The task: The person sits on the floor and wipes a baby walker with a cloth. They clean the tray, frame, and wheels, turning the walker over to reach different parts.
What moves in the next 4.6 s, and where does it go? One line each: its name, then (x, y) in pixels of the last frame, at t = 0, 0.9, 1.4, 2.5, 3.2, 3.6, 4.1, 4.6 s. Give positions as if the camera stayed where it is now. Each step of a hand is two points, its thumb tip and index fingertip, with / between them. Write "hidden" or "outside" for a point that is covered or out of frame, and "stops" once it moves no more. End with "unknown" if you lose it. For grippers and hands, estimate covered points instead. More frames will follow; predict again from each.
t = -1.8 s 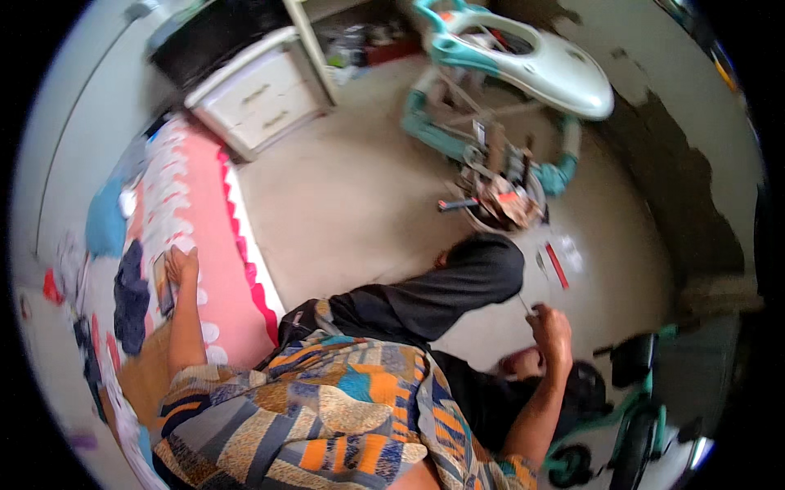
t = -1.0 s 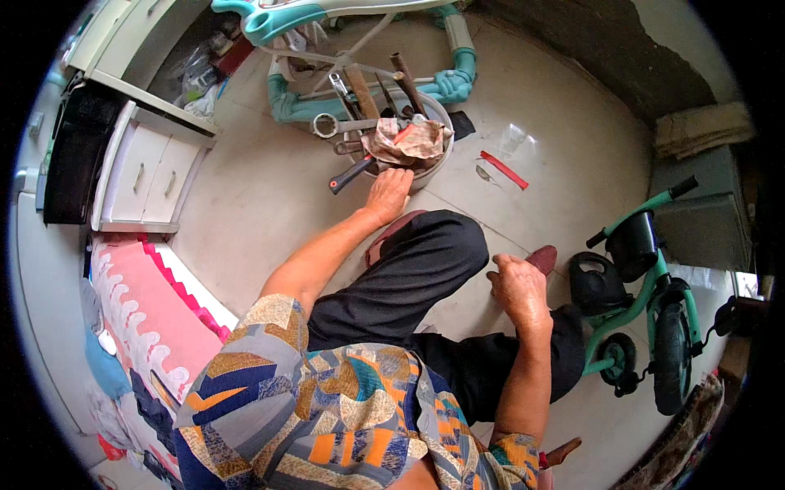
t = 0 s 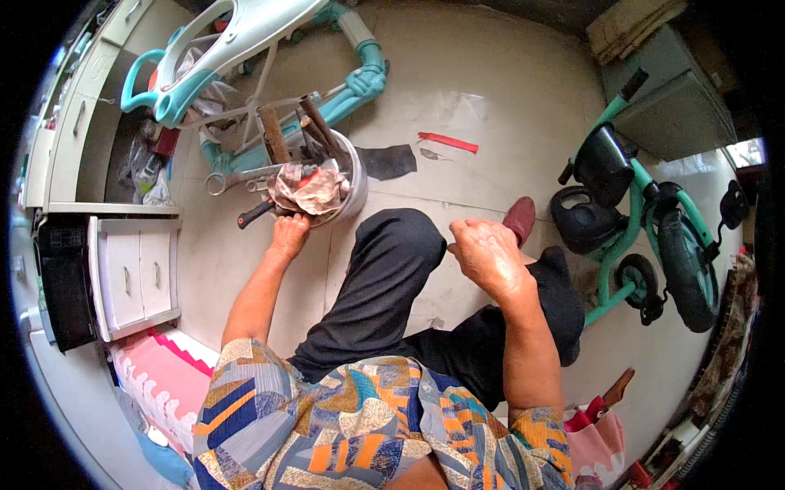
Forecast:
white bucket of tools: (319, 178) (268, 282) (265, 310) (259, 310) stops
dark gray torn sheet: (386, 162) (386, 162) (386, 162) (294, 247) (297, 199) (278, 219) (190, 307) (226, 329)
left hand: (303, 229)/(301, 224) (267, 330)/(264, 327) (266, 359)/(263, 356) (284, 268)/(282, 266) (287, 249)/(283, 251) (283, 246)/(278, 246) (217, 334)/(200, 326) (269, 339)/(256, 323)
right hand: (453, 247)/(462, 238) (460, 255)/(465, 248) (465, 267)/(470, 257) (440, 278)/(432, 253) (438, 271)/(432, 244) (430, 266)/(422, 240) (425, 279)/(424, 261) (434, 280)/(438, 265)

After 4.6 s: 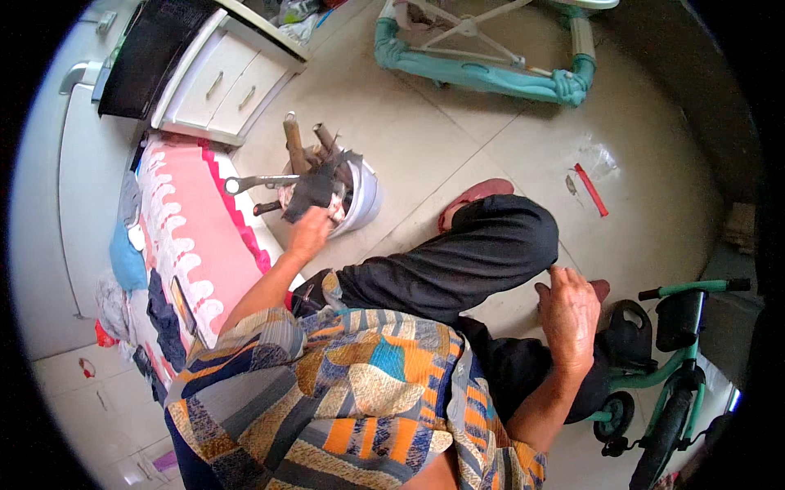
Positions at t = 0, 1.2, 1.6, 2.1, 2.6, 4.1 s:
pink patterned cloth: (321, 206) (266, 180) (237, 179) (591, 232) (637, 275) (596, 231)
white and teal baby walker: (491, 43) (491, 43) (491, 43) (491, 43) (491, 43) (538, 9)
left hand: (323, 227)/(323, 205) (245, 159)/(244, 155) (200, 119)/(199, 109) (611, 293)/(621, 284) (597, 232)/(605, 214) (524, 45)/(523, 42)
right hand: (540, 290)/(554, 281) (542, 298)/(553, 281) (541, 296)/(553, 280) (639, 297)/(635, 238) (668, 291)/(667, 275) (628, 219)/(620, 209)

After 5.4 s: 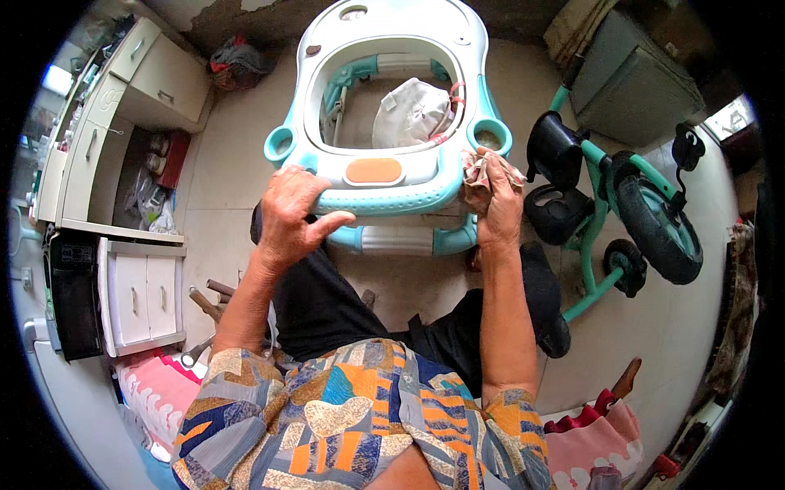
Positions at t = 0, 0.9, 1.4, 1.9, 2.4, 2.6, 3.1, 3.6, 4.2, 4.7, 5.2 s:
pink patterned cloth: (488, 174) (487, 155) (379, 183) (440, 181) (317, 184) (329, 199) (317, 180) (418, 187) (515, 173) (461, 134) (431, 183)
white and teal baby walker: (390, 122) (291, 165) (288, 170) (256, 194) (320, 157) (310, 161) (303, 163) (313, 161) (338, 156) (315, 160) (314, 163)
left hand: (353, 217)/(327, 187) (277, 201)/(316, 202) (274, 197)/(316, 195) (279, 197)/(316, 183) (251, 162)/(302, 146) (257, 157)/(306, 147) (250, 153)/(303, 146) (275, 158)/(306, 153) (286, 163)/(305, 154) (297, 170)/(317, 156) (295, 173)/(315, 158)
right hand: (493, 157)/(481, 151) (485, 147)/(464, 141) (356, 260)/(348, 233) (447, 240)/(448, 202) (307, 238)/(290, 204) (346, 251)/(324, 210) (297, 219)/(289, 193) (430, 221)/(420, 188) (542, 180)/(538, 170) (460, 194)/(481, 173) (408, 211)/(420, 179)

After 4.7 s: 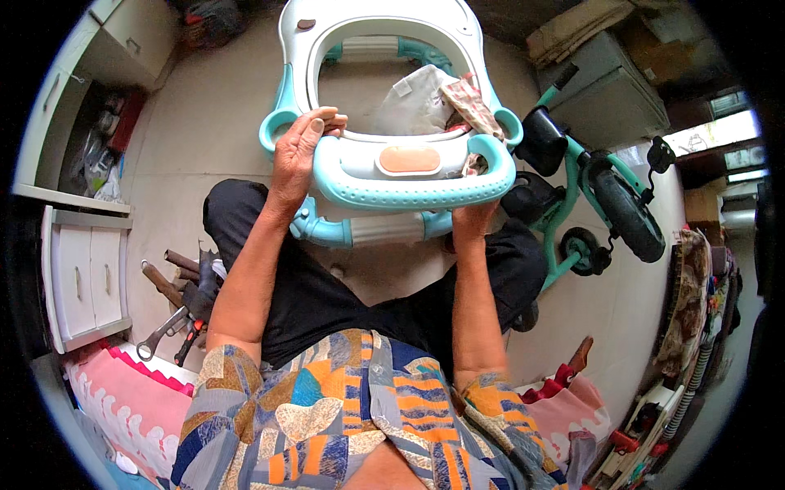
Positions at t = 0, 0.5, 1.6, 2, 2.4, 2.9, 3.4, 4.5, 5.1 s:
pink patterned cloth: (473, 116) (456, 155) (374, 136) (428, 145) (447, 119) (439, 138) (363, 148) (476, 186) (353, 218)
right hand: (464, 171)/(486, 154) (427, 179)/(447, 149) (360, 187)/(359, 152) (452, 190)/(446, 162) (452, 172)/(452, 142) (422, 188)/(421, 167) (351, 206)/(347, 189) (507, 195)/(514, 176) (375, 208)/(382, 179)

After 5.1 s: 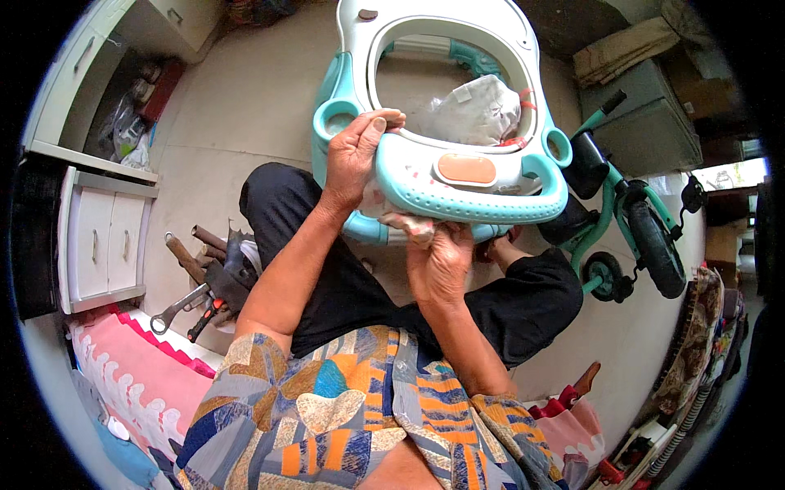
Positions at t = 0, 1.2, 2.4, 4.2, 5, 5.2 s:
pink patterned cloth: (405, 220) (301, 148) (341, 88) (445, 218) (516, 200) (529, 188)
white and teal baby walker: (448, 108) (450, 114) (483, 111) (510, 127) (518, 140) (523, 136)
left hand: (380, 121)/(397, 115) (302, 165)/(298, 129) (336, 81)/(338, 73) (409, 214)/(412, 200) (481, 204)/(503, 178) (479, 192)/(499, 175)
right hand: (429, 214)/(438, 185) (445, 253)/(450, 237) (436, 210)/(452, 177) (437, 273)/(444, 246) (506, 199)/(528, 181) (520, 187)/(531, 174)

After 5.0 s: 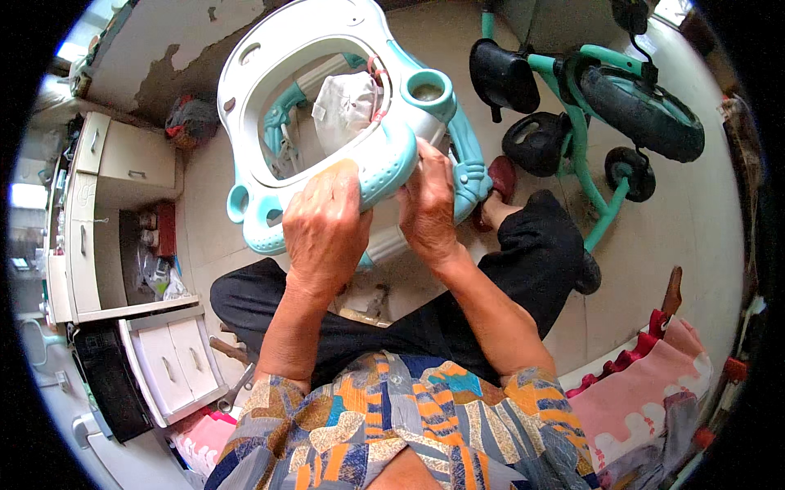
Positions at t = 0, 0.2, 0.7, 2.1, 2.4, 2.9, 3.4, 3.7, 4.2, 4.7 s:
pink patterned cloth: (411, 171) (422, 149) (388, 122) (400, 94) (390, 116) (412, 78) (375, 101) (384, 57) (417, 75) (412, 163)
white and teal baby walker: (337, 129) (342, 120) (349, 100) (361, 87) (360, 89) (355, 95) (353, 91) (347, 89) (344, 91) (353, 88)
left hand: (361, 204)/(352, 170) (348, 196)/(345, 171) (315, 206)/(313, 180) (325, 176)/(309, 163) (323, 170)/(307, 157) (368, 121)/(363, 116) (365, 134)/(362, 136) (364, 134)/(361, 139) (364, 133)/(361, 136) (397, 84)/(390, 63)
right hand: (405, 176)/(403, 147) (414, 154)/(411, 135) (398, 126)/(393, 113) (400, 83)/(404, 71) (403, 89)/(400, 88) (421, 68)/(418, 59) (368, 98)/(368, 91) (380, 50)/(378, 50) (425, 64)/(421, 63) (417, 140)/(419, 142)

